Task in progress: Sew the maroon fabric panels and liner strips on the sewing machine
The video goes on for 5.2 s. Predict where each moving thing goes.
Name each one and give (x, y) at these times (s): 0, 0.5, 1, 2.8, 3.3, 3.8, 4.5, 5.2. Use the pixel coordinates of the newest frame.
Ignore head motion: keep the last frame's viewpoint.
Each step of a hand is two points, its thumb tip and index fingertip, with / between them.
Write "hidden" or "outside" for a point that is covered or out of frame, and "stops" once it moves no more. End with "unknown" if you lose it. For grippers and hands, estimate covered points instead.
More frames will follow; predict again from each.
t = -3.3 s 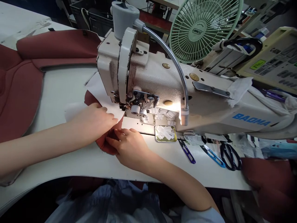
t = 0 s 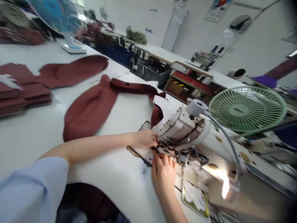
large maroon fabric cover with white lining: (114, 93) (110, 90) hidden (15, 129) (9, 135) (84, 135) (93, 128) (106, 129)
right hand: (155, 158)/(154, 151) (152, 159)/(150, 152) (152, 159)/(150, 153) (160, 169)/(146, 156) (135, 127)/(128, 104) (140, 170)/(143, 153) (130, 166)/(124, 157) (145, 164)/(142, 160)

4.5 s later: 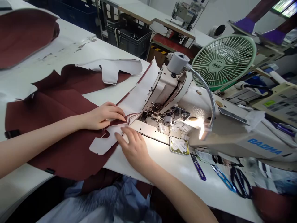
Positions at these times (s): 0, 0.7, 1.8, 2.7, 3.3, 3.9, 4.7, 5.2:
large maroon fabric cover with white lining: (67, 111) (86, 110) (96, 107) (98, 110) (100, 109) (104, 100) (106, 96) (104, 96)
left hand: (111, 121)/(126, 124) (133, 122)/(138, 123) (139, 117)/(142, 118) (134, 135)/(144, 127) (141, 129)/(146, 127) (138, 123)/(144, 124) (140, 118)/(143, 120) (140, 118)/(142, 121)
right hand: (123, 138)/(116, 133) (138, 133)/(135, 131) (144, 129)/(140, 123) (145, 132)/(144, 130) (141, 138)/(138, 138) (140, 134)/(137, 132) (140, 136)/(136, 130) (140, 134)/(137, 126)

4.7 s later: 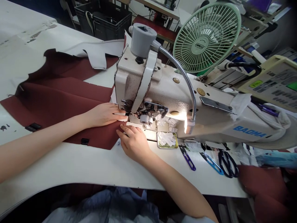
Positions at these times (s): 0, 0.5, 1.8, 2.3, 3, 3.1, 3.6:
right hand: (122, 137)/(117, 130) (121, 134)/(118, 125) (117, 136)/(118, 123) (116, 138)/(116, 126) (112, 139)/(113, 126) (112, 138)/(113, 125) (112, 135)/(115, 121)

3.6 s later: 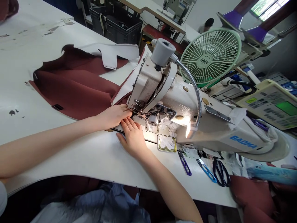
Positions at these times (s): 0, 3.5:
large maroon fabric cover with white lining: (79, 85) outside
left hand: (126, 116)/(126, 119) outside
right hand: (117, 133)/(120, 119) outside

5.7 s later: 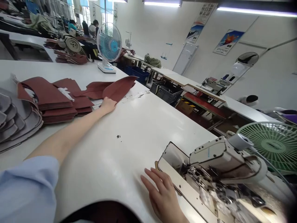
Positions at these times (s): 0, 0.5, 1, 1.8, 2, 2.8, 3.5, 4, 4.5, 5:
curved maroon fabric panel: (118, 90) (144, 134) (160, 147) (165, 137) (165, 136) (171, 145) (171, 142) (171, 142) (176, 141) (176, 141)
grey-backed liner strip: hidden hidden (41, 93) (156, 141) (155, 141) (162, 146) (161, 148) (162, 147) (167, 147) (168, 147)
left hand: (120, 107)/(117, 105) (135, 181)/(142, 176) (63, 103)/(61, 106) (177, 167)/(179, 168) (174, 172)/(173, 172) (170, 180)/(176, 179) (166, 185)/(176, 184) (169, 184)/(178, 183) (175, 182)/(183, 181) (176, 183)/(184, 183)
right hand: (155, 186)/(142, 177) (144, 171)/(142, 151) (157, 186)/(152, 170) (175, 193)/(165, 180) (176, 195)/(167, 182) (171, 198)/(168, 193) (172, 203)/(170, 198) (173, 201)/(170, 194) (178, 197)/(174, 192) (178, 199)/(175, 195)

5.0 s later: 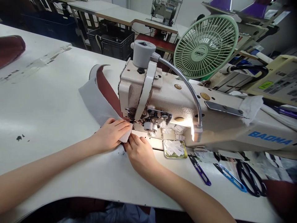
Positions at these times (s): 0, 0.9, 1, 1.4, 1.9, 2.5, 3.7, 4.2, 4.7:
curved maroon fabric panel: (108, 93) (108, 91) (108, 91) (107, 90) (109, 85) (115, 79) (121, 80) (122, 79) (113, 90)
grey-backed liner strip: (99, 105) (100, 105) (99, 106) (99, 104) (100, 102) (102, 99) (103, 94) (104, 94) (89, 107)
left hand: (122, 135)/(132, 129) (120, 134)/(130, 131) (120, 134)/(130, 131) (122, 132)/(130, 128) (126, 130)/(129, 129) (127, 126)/(130, 129) (127, 118)/(126, 124) (126, 119)/(127, 122) (117, 131)/(119, 132)
right hand: (128, 144)/(126, 142) (128, 148)/(126, 146) (129, 149)/(128, 149) (130, 147)/(129, 149) (129, 143)/(126, 140) (129, 139)/(126, 132) (150, 133)/(154, 138) (142, 137)/(140, 138) (135, 138)/(131, 136)

